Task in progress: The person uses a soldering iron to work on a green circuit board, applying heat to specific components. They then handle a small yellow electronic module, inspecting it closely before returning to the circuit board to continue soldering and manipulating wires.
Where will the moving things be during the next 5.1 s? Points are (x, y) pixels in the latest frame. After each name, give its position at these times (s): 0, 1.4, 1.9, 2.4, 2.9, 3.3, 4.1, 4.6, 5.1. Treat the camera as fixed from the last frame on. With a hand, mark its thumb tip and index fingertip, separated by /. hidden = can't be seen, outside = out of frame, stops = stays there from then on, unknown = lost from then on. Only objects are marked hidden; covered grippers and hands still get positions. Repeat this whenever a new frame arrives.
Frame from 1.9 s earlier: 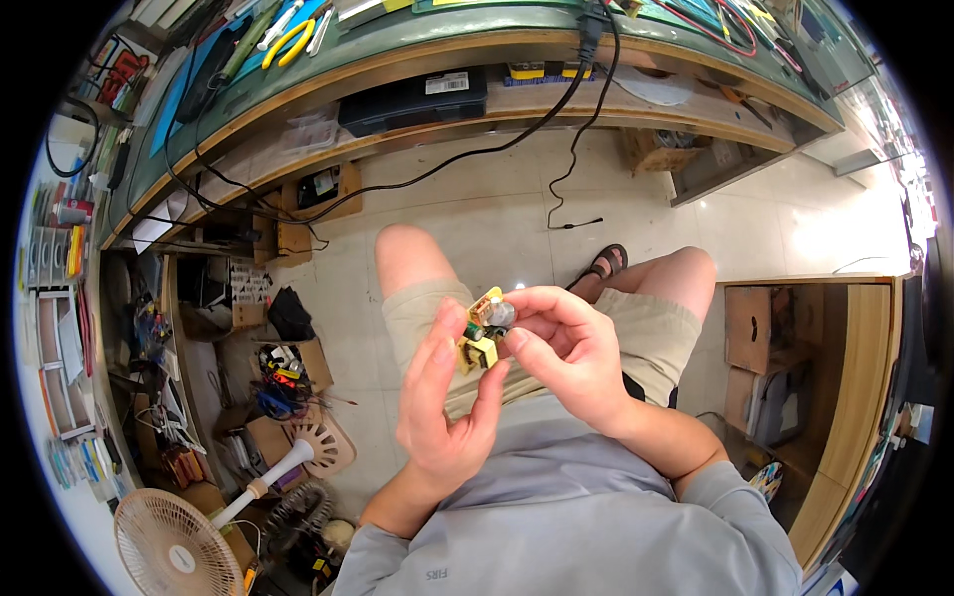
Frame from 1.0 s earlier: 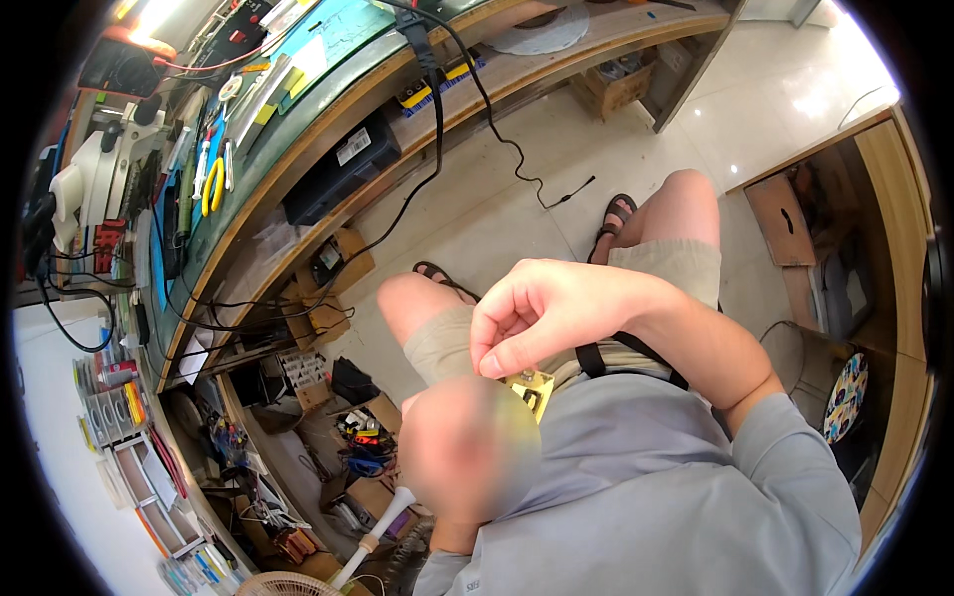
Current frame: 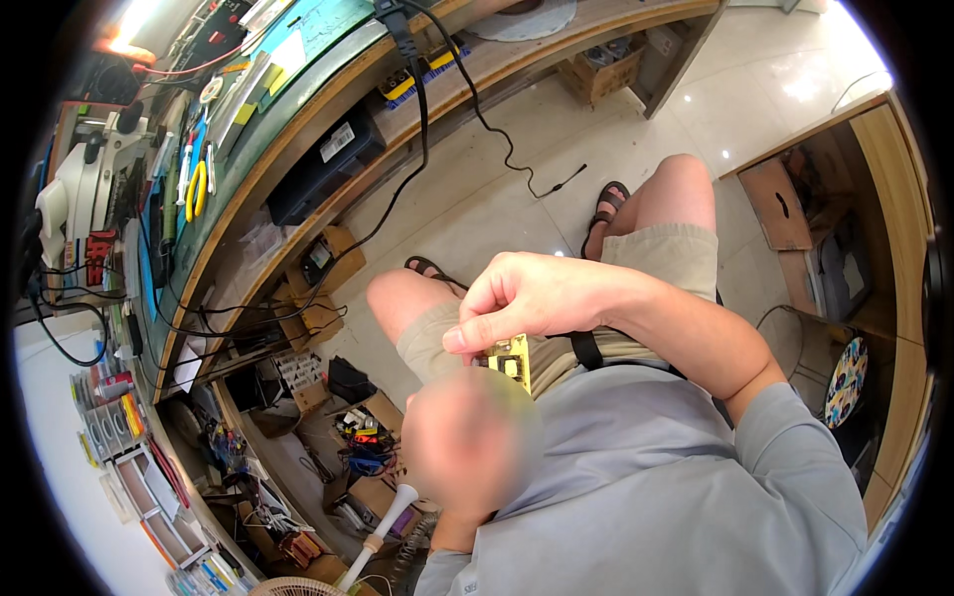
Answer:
small yellow circuit module: (505, 367) (484, 358) (472, 352) (472, 353) (480, 376) (478, 378) (469, 328) (468, 345) (470, 350)
left hand: (491, 402)/(475, 378) (470, 380)/(446, 364) (465, 393)/(451, 376) (466, 393)/(455, 377) (463, 380)/(456, 369) (463, 376)/(451, 362) (476, 375)/(454, 357) (472, 376)/(451, 356) (481, 377)/(451, 357)
right hand: (449, 345)/(479, 367) (511, 387)/(444, 327) (487, 394)/(459, 317) (486, 391)/(459, 318) (471, 339)/(490, 384) (469, 340)/(490, 385) (476, 365)/(458, 283) (493, 372)/(461, 304) (496, 376)/(462, 317)

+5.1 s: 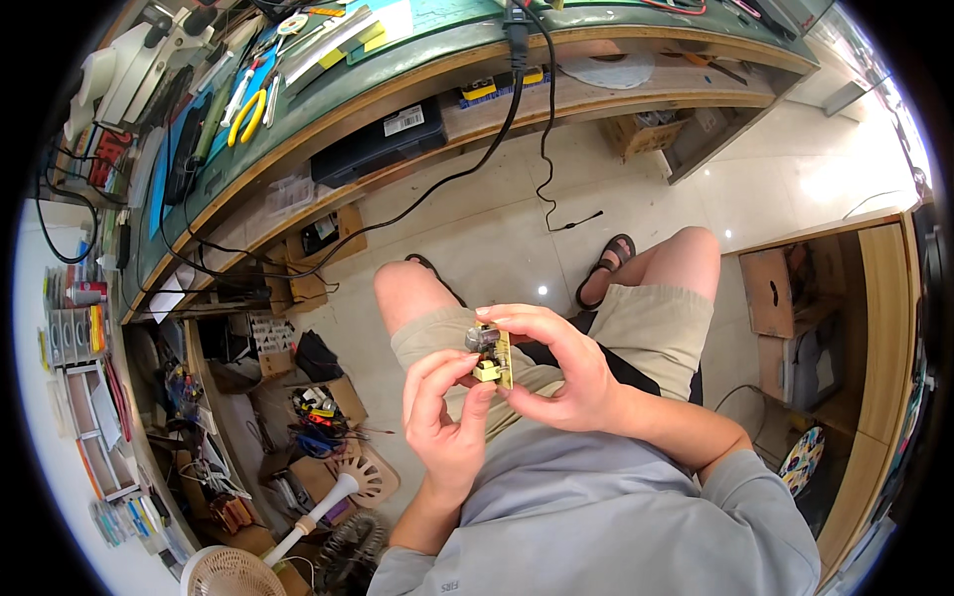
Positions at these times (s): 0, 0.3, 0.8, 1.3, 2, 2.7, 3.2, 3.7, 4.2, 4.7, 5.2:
small yellow circuit module: (490, 355) (492, 356) (493, 359) (497, 359) (493, 369) (513, 372) (512, 373) (517, 369) (514, 368) (515, 366) (503, 379)
left hand: (493, 383)/(469, 357) (496, 383)/(470, 359) (496, 388)/(471, 363) (500, 393)/(474, 364) (502, 396)/(482, 379) (514, 401)/(495, 394) (510, 407)/(493, 392) (504, 396)/(482, 373) (504, 392)/(481, 371) (506, 390)/(482, 368) (508, 395)/(488, 377)
right hand: (507, 385)/(498, 321) (506, 386)/(502, 318) (506, 390)/(501, 319) (506, 397)/(498, 312) (519, 396)/(500, 383) (522, 384)/(515, 370) (512, 389)/(516, 367) (520, 409)/(522, 342) (520, 408)/(521, 331) (523, 413)/(520, 327) (522, 395)/(502, 357)

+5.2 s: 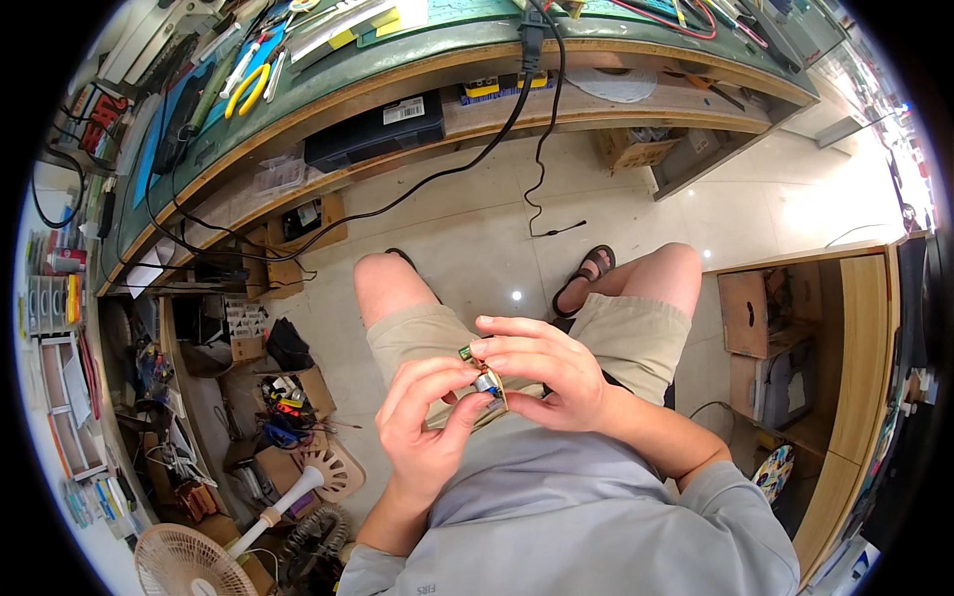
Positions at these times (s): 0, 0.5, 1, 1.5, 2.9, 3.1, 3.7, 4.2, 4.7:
small yellow circuit module: (484, 377) (491, 384) (480, 360) (493, 375) (250, 328) (134, 249) (127, 220) stops
left hand: (488, 394)/(469, 374) (462, 391)/(457, 369) (454, 378)/(447, 356) (480, 392)/(470, 373) (252, 340)/(247, 332) (139, 265)/(133, 256) (270, 303)/(273, 296) (430, 351)/(404, 328) (373, 74)/(373, 48)
right hand: (501, 395)/(486, 355) (499, 416)/(499, 334) (486, 406)/(490, 319) (494, 414)/(481, 343) (505, 374)/(502, 311) (511, 380)/(504, 326) (529, 333)/(526, 302) (643, 263)/(658, 241) (643, 232)/(643, 220)

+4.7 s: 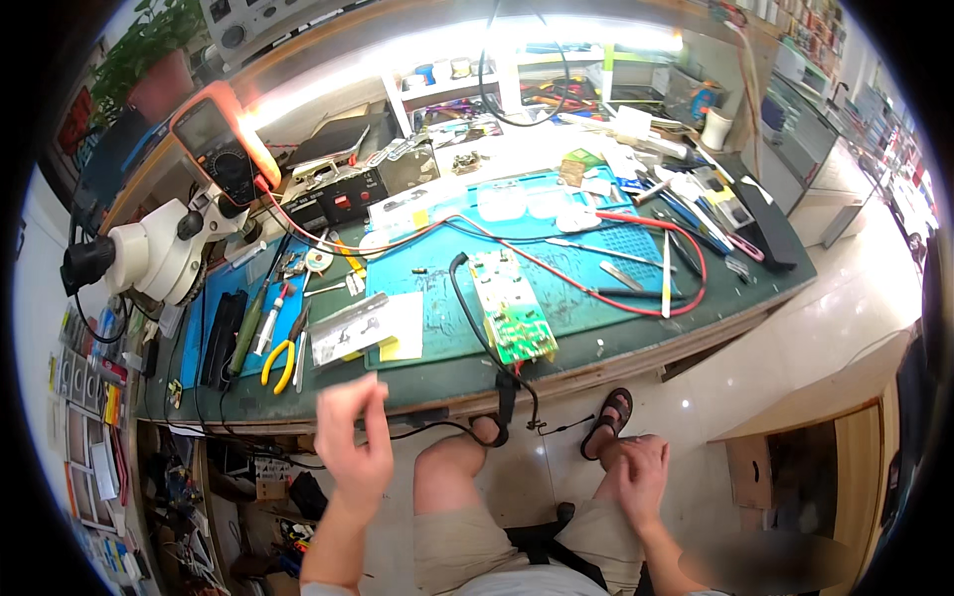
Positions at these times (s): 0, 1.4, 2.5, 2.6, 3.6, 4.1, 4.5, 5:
green power supply board with black cable: (511, 305) (503, 309) (505, 311) (505, 312) (452, 270) (447, 276) stops
left hand: (377, 400)/(374, 383) (454, 281)/(454, 264) (455, 288)/(470, 238) (457, 286)/(470, 237) (362, 211)/(408, 195) (340, 232)/(410, 216) (353, 250)/(411, 216) (370, 239)/(413, 216)
right hand: (624, 460)/(626, 450) (539, 254)/(534, 253) (505, 340)/(536, 269) (504, 344)/(536, 268) (485, 250)/(437, 282) (470, 251)/(435, 294) stops

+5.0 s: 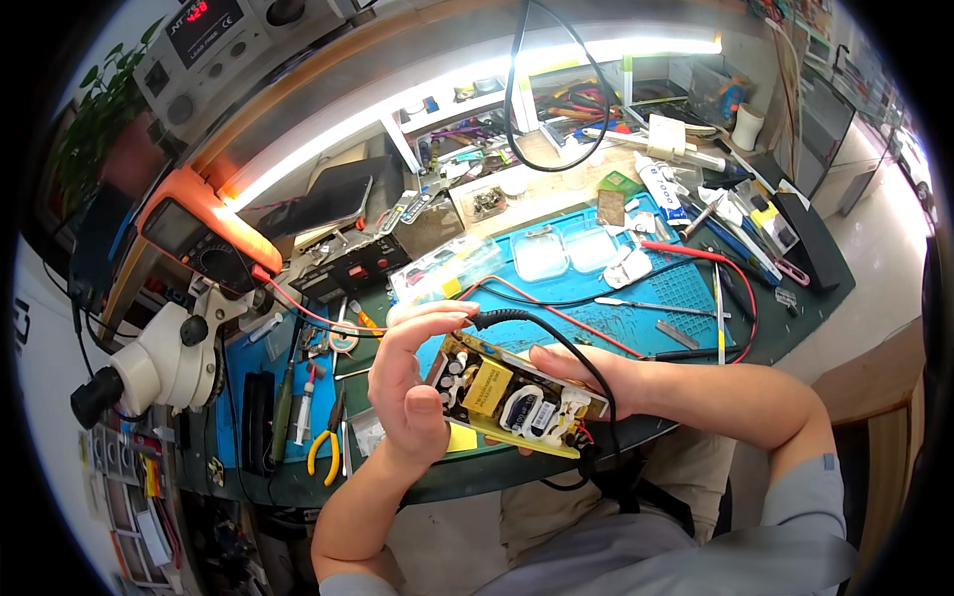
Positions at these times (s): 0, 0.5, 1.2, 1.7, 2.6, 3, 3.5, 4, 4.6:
green power supply board with black cable: (511, 396) (511, 399) (512, 409) (511, 418) (509, 406) (506, 404) stops
left hand: (419, 396)/(455, 318) (413, 391)/(453, 317) (430, 455)/(451, 328) (441, 508)/(454, 346) (420, 462)/(450, 331) unknown
right hand: (523, 348)/(486, 391) (521, 349)/(479, 391) (523, 358)/(489, 399) (530, 367)/(484, 409) (521, 357)/(479, 402) unknown

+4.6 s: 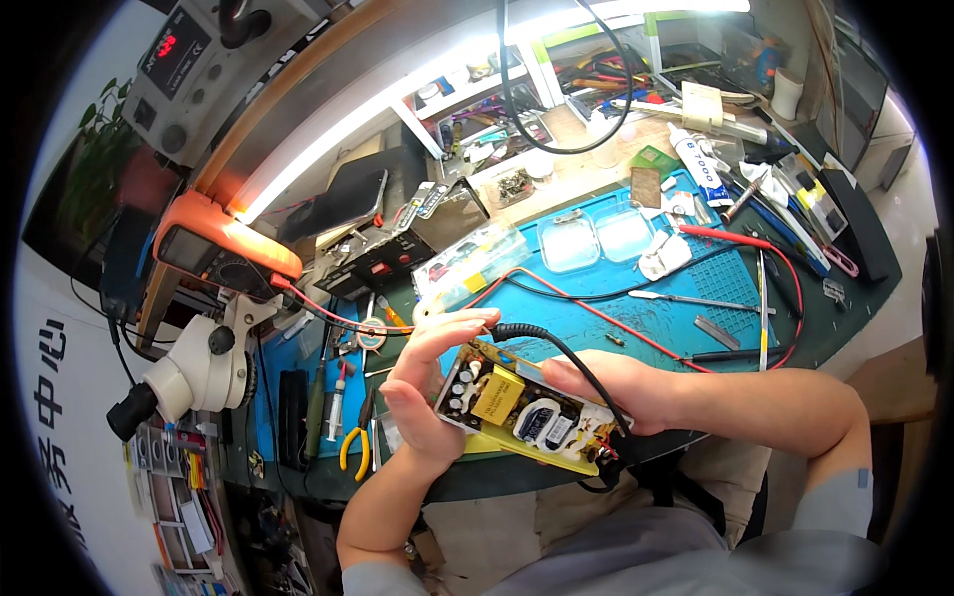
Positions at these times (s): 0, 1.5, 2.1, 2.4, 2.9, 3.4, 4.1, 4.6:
left hand: (372, 390)/(478, 329) (382, 409)/(483, 334) (378, 401)/(479, 331) (375, 396)/(477, 329) (380, 400)/(478, 336) (382, 364)/(473, 315) (396, 341)/(458, 297) (397, 343)/(458, 297)

